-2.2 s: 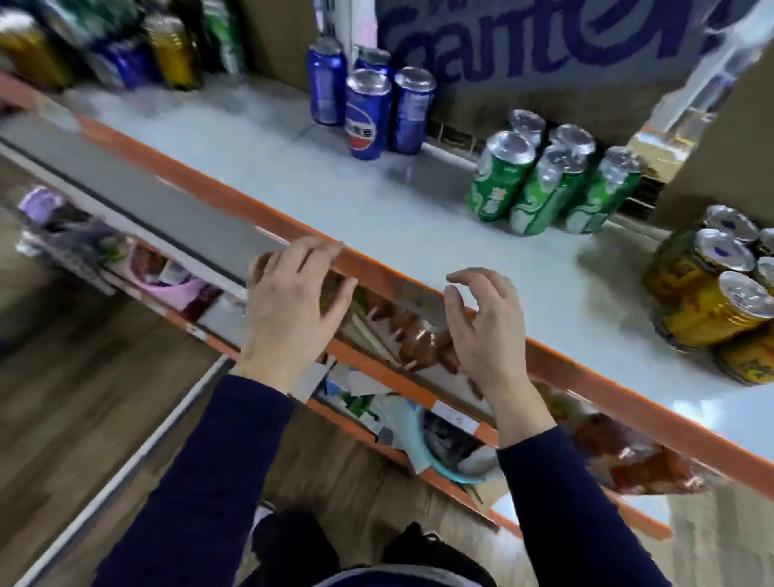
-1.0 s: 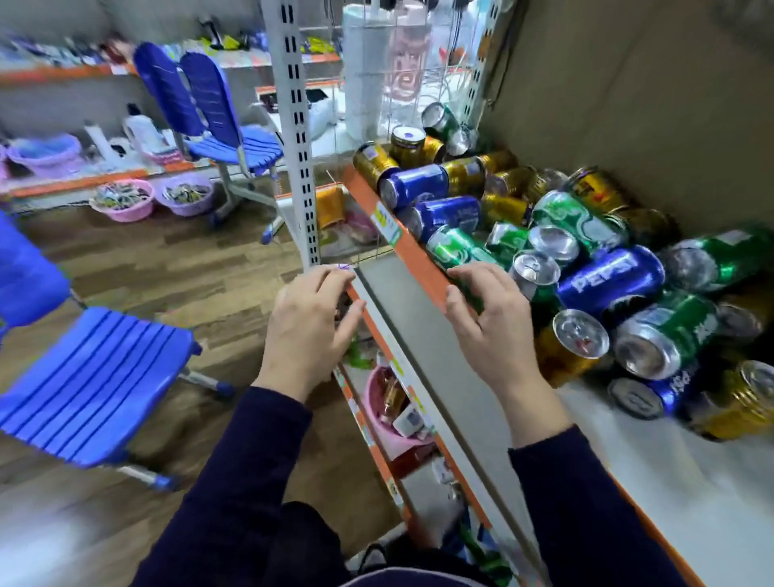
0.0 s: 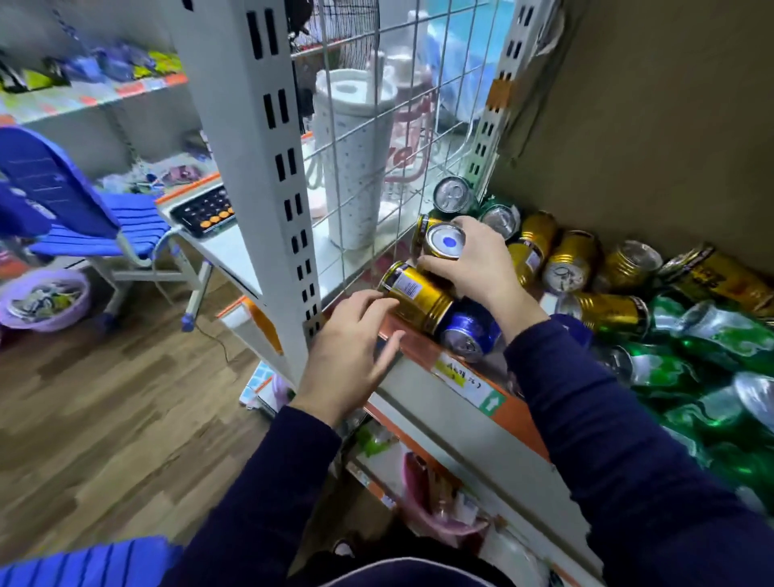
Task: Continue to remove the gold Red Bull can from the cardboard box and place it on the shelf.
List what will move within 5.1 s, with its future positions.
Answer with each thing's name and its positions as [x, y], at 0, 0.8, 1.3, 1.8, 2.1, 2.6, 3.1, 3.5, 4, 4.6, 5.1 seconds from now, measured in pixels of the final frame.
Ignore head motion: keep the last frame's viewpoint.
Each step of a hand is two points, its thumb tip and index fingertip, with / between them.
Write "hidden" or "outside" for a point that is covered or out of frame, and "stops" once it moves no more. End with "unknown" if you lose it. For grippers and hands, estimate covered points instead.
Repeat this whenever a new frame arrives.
gold Red Bull can: [443, 251] [634, 326] outside hidden hidden hidden hidden hidden hidden hidden hidden
gold Red Bull can: [416, 297] [443, 268] [694, 384] outside hidden hidden hidden hidden hidden hidden hidden
left hand: [400, 328]/[394, 299] [463, 294]/[446, 246] [773, 368]/[738, 361] unknown
right hand: [420, 258]/[449, 226] [604, 317]/[662, 290] outside unknown

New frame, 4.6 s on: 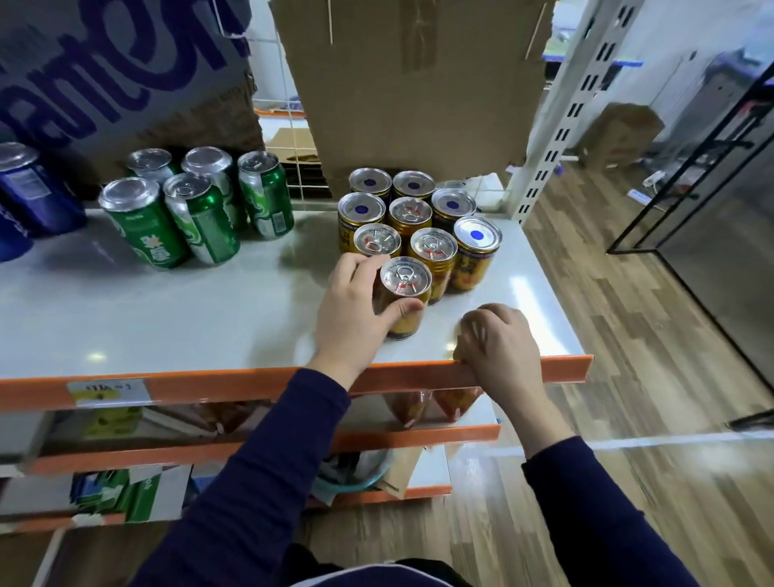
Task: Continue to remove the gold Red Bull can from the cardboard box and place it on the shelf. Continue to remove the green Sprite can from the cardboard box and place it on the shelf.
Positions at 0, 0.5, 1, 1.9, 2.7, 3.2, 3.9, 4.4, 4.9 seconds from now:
left hand: [420, 300]/[386, 259] [304, 313]/[295, 300] outside outside outside outside outside outside outside
right hand: [468, 331]/[469, 322] [396, 341]/[396, 335] [4, 392]/[5, 386] outside outside outside outside outside outside

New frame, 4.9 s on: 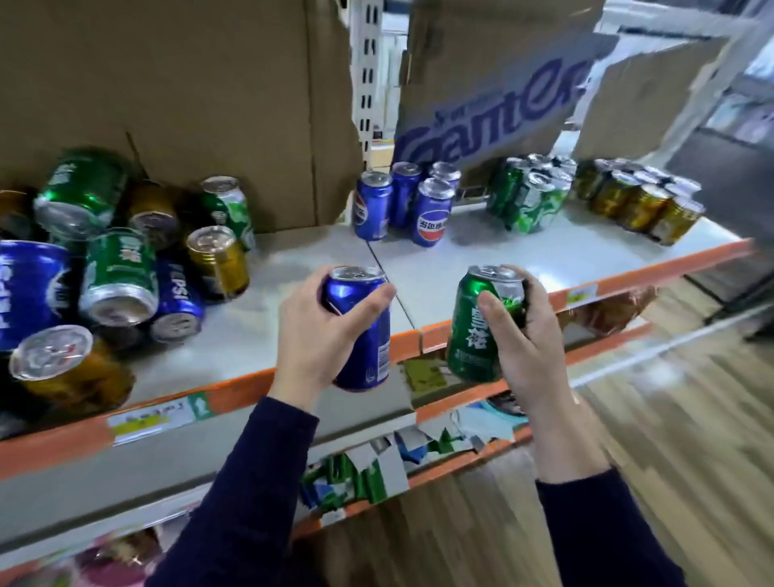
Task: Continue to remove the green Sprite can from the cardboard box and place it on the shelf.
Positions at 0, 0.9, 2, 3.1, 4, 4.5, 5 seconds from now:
green Sprite can: [485, 323] [562, 234] [577, 195] stops
blue Pepsi can: [358, 328] [482, 233] [507, 247] [402, 218] [404, 224] stops
left hand: [387, 287]/[367, 278] [522, 210]/[492, 196] [543, 232]/[504, 214] [427, 216]/[388, 194] [279, 495]/[241, 499] outside outside
right hand: [483, 293]/[491, 271] [559, 219]/[573, 205] [554, 247]/[549, 231] [497, 280]/[492, 271] [338, 391]/[319, 386] outside outside

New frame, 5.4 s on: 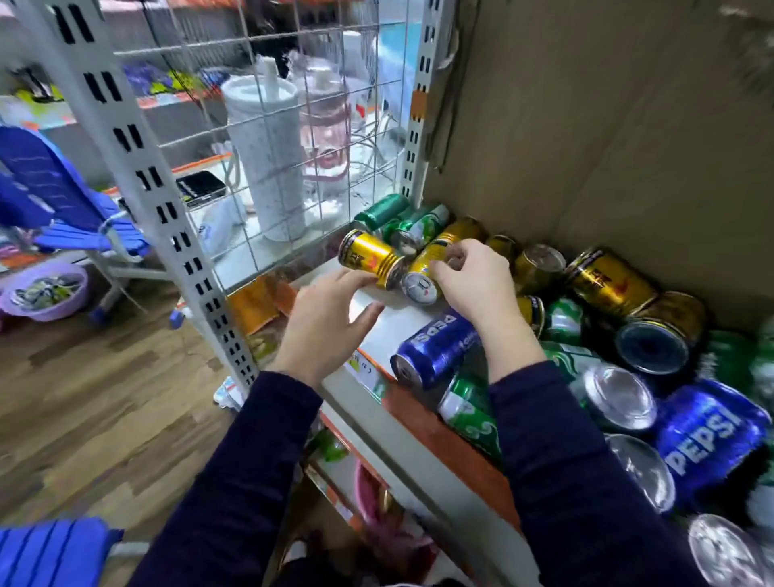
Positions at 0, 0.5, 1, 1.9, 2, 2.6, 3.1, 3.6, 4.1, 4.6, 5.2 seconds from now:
gold Red Bull can: [371, 258] [384, 258] [424, 234] outside hidden hidden hidden hidden hidden hidden hidden
gold Red Bull can: [428, 271] [429, 271] [501, 261] hidden hidden hidden hidden hidden hidden hidden hidden
left hand: [379, 303]/[376, 279] [382, 282]/[389, 234] [435, 258]/[427, 219] unknown
right hand: [435, 258]/[447, 254] [414, 248]/[460, 245] [476, 239]/[531, 239] unknown

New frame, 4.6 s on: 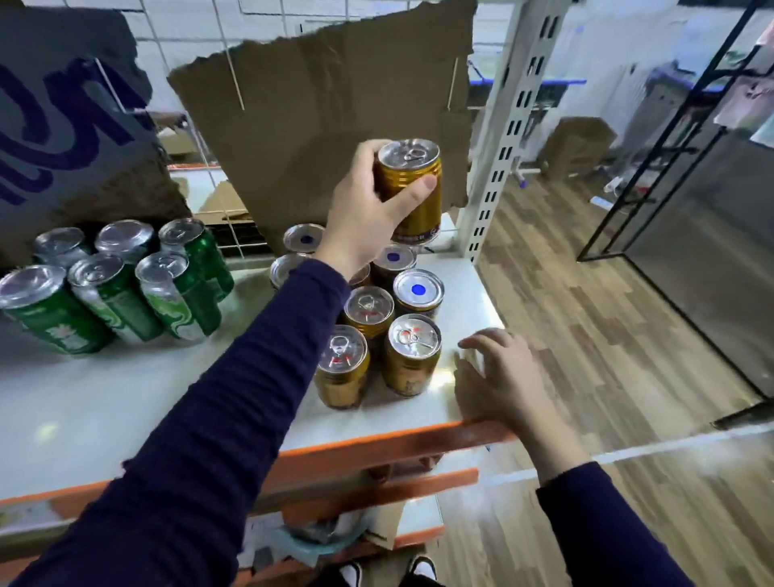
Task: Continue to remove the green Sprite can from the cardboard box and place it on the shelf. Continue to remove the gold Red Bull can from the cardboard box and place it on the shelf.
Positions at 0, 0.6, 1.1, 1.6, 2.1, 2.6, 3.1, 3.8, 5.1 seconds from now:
gold Red Bull can: [409, 190] [407, 235] [397, 228] stops
left hand: [428, 178]/[399, 154] [420, 233]/[407, 221] [354, 251]/[344, 241] [17, 502]/[8, 469] outside outside outside outside outside
right hand: [465, 366]/[463, 353] [470, 368]/[467, 360] [450, 317]/[441, 307] [143, 429]/[134, 413] outside outside outside outside outside

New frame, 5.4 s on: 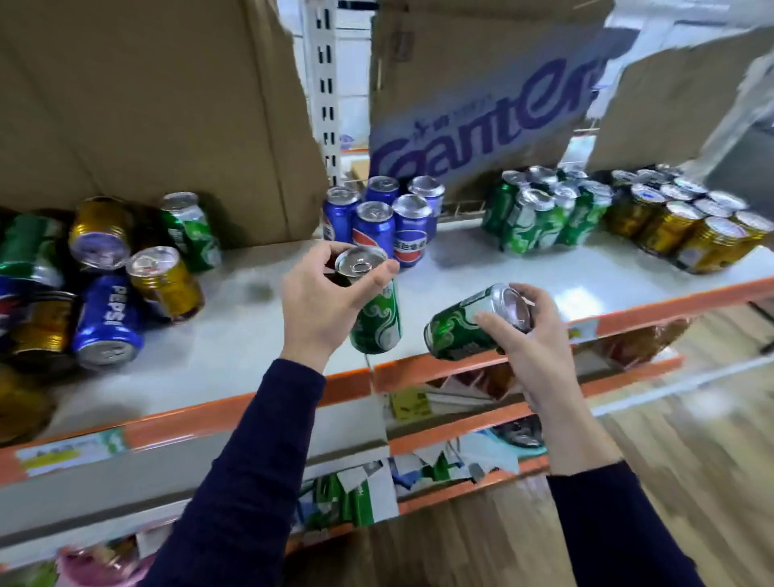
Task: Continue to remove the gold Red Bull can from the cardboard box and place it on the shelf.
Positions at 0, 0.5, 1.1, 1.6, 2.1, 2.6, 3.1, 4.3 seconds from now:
green Sprite can: [476, 323] [624, 304] [597, 234] [571, 235] stops
green Sprite can: [368, 300] [551, 287] [567, 238] [578, 225] [584, 228] [587, 231] hidden hidden
gold Red Bull can: [18, 405] [18, 405] [18, 405] [18, 405] [18, 405] [18, 405] [18, 405] outside
left hand: [395, 262]/[363, 256] [596, 257]/[555, 247] [597, 220]/[560, 211] [603, 209]/[563, 203] [587, 222]/[553, 209] [517, 316]/[500, 321] [325, 485]/[298, 484] outside
right hand: [473, 312]/[502, 287] [641, 294]/[661, 275] [592, 226]/[617, 199] [602, 270]/[601, 254] [607, 276]/[602, 269] [549, 301]/[539, 295] [386, 395]/[371, 386] [146, 296]/[176, 243]

